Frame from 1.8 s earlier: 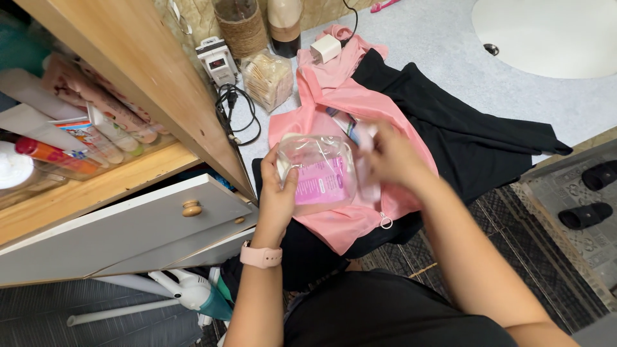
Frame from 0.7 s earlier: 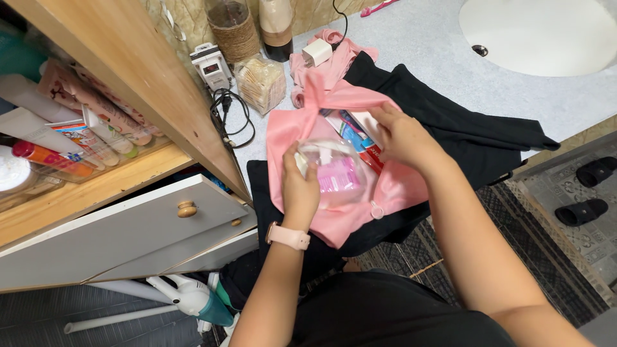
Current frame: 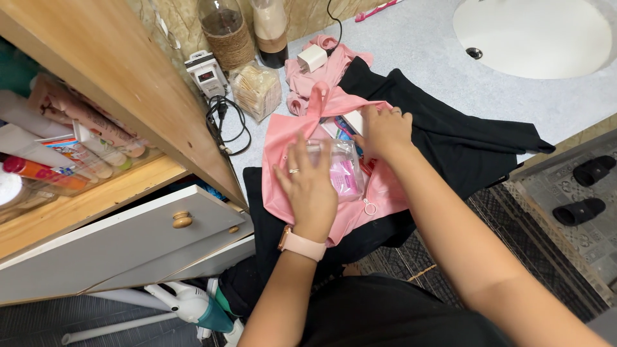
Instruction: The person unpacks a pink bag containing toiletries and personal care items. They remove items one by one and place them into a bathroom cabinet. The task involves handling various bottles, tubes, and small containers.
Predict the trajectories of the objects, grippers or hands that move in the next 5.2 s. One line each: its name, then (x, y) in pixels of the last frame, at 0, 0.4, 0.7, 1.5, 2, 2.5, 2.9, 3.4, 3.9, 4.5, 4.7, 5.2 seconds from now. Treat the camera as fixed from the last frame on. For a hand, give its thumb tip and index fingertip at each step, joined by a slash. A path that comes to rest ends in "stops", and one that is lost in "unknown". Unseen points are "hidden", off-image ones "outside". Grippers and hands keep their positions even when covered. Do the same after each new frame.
clear pouch with pink packet: (337, 172) (339, 173) (342, 176) (328, 181) stops
pair of long white boxes: (355, 123) (350, 126) (352, 127) (403, 92) (302, 166) outside (58, 318) outside outside outside outside (6, 299)
small white jar: (6, 187) (6, 187) (6, 187) (6, 187) (6, 187) (6, 187) (6, 187) outside outside outside stops
left hand: (320, 181)/(327, 142) (327, 183)/(340, 160) (333, 178)/(340, 156) (357, 156)/(349, 130) (328, 189)/(326, 165) (283, 266)/(268, 235) (147, 284)/(151, 266) (24, 207)/outside outside outside outside outside
right hand: (357, 147)/(368, 112) (358, 156)/(362, 108) (364, 160)/(364, 105) (393, 86)/(391, 36) (314, 123)/(304, 99) (222, 212)/(196, 188) (162, 233)/(145, 206) (121, 249)/(116, 214) (106, 257)/(101, 220) (113, 254)/(107, 220) (115, 250)/(110, 216) (113, 254)/(108, 222)

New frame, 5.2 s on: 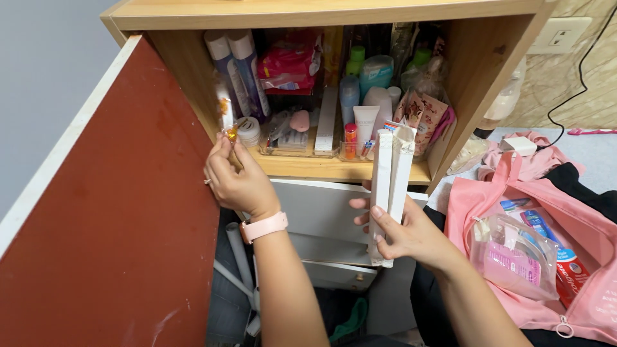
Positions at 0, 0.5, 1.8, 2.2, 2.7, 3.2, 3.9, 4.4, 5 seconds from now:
pair of long white boxes: (390, 196) (396, 198) (321, 160) (325, 141) (323, 121) (328, 107) (332, 124) stops
Colgate toothbrush packs: (550, 243) (550, 243) (550, 243) (550, 243) (550, 243) (550, 243) (550, 243) (542, 234) (533, 224)
round container in clear wrap with gold bow: (226, 111) (230, 114) (221, 126) stops
left hand: (233, 136)/(227, 141) (240, 132)/(226, 133) (320, 153)/(308, 139) (314, 165)/(309, 143) (315, 160)/(316, 134) (324, 141)/(327, 122) (388, 189)/(390, 179) (477, 207)/(479, 199) (510, 258)/(487, 234)
right hand: (375, 209)/(367, 187) (382, 213)/(372, 190) (313, 224)/(337, 165) (315, 187)/(337, 148) (324, 184)/(336, 149) (345, 196)/(349, 160) (396, 197)/(385, 193) (517, 197)/(499, 188) (545, 244)/(539, 226)

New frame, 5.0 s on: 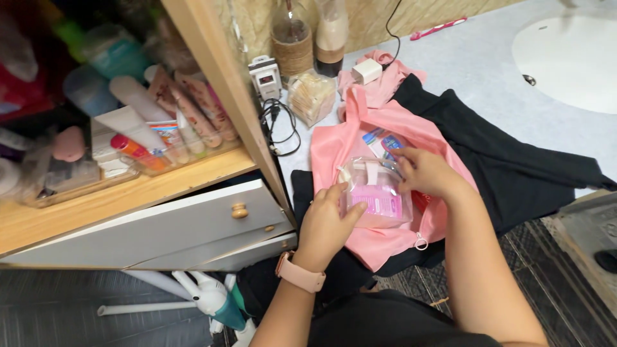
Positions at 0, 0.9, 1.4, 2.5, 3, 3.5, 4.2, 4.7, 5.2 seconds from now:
clear pouch with pink packet: (374, 195) (375, 195) (377, 200) (393, 176) stops
Colgate toothbrush packs: (390, 152) (426, 169) (430, 161) (289, 168) outside (4, 129) (57, 116) (86, 137) (86, 137)
left hand: (363, 206)/(345, 186) (352, 214)/(346, 181) (352, 212)/(343, 183) (275, 258)/(272, 236) (40, 314)/(31, 288) (36, 178)/(15, 156) (72, 127)/(10, 109) (228, 199)/(223, 197) (386, 199)/(378, 201)
right hand: (401, 169)/(395, 152) (437, 164)/(432, 139) (437, 150)/(419, 131) (320, 188)/(313, 131) (177, 271)/(156, 218) (179, 253)/(164, 205) (195, 237)/(180, 195) (303, 187)/(288, 177) (417, 157)/(415, 135)

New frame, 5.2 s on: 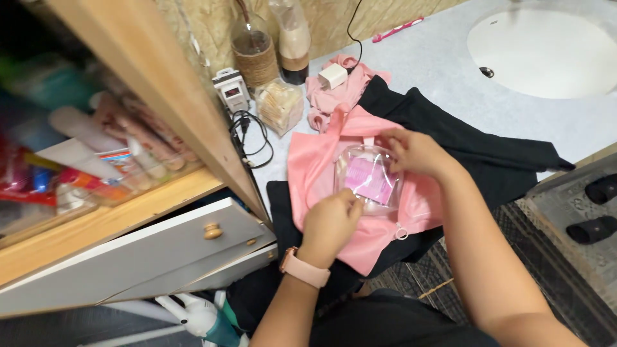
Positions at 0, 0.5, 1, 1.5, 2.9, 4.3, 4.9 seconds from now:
pink zippered bag: (364, 188) (365, 182) (375, 179) (371, 176) (378, 185) (374, 211) (374, 211)
clear pouch with pink packet: (368, 179) (363, 178) (379, 196) (379, 183) hidden hidden hidden
left hand: (361, 204)/(354, 207) (354, 201)/(351, 195) (378, 208)/(380, 202) (402, 229)/(403, 226) (342, 125)/(332, 130) unknown
right hand: (389, 158)/(385, 136) (365, 169)/(362, 160) (365, 188)/(345, 174) (406, 243)/(395, 223) (411, 250)/(403, 219) (208, 302)/(195, 302) (305, 148)/(297, 141)

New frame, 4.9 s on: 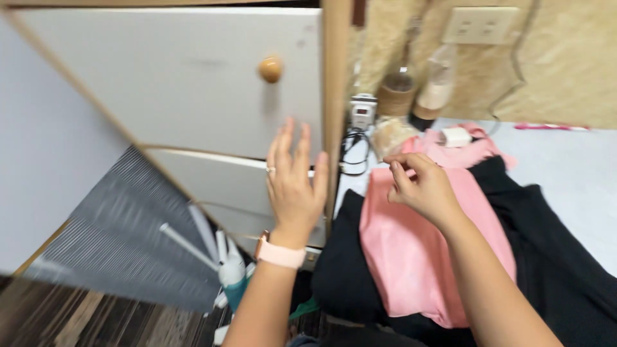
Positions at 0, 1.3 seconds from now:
pink zippered bag: (436, 241) outside
white cabinet door with red inner side: (193, 82) (105, 118)
left hand: (322, 153)/(304, 122) (251, 315)/(245, 298)
right hand: (394, 168)/(391, 161) (225, 266)/(235, 266)

